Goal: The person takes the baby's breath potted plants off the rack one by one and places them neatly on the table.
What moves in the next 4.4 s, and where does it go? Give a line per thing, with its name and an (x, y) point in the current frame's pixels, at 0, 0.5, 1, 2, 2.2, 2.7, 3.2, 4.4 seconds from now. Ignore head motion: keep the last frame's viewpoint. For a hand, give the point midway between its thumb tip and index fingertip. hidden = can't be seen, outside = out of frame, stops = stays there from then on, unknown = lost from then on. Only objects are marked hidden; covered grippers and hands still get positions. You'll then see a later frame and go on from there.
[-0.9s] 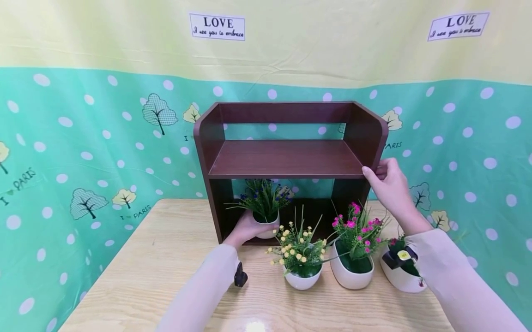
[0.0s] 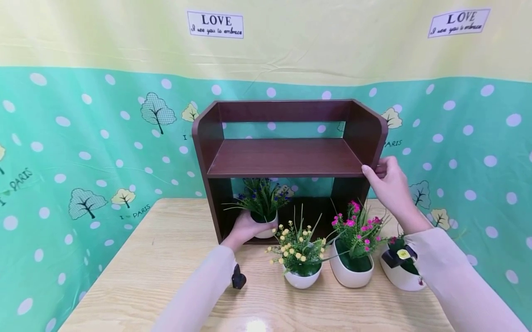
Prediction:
blue-flowered plant in white pot: (263, 211) (257, 217) (252, 226) (233, 250) (230, 255) (229, 258) stops
left hand: (265, 212) (260, 222) (253, 230) (233, 258) (230, 262) (229, 265) (228, 270) (209, 234)

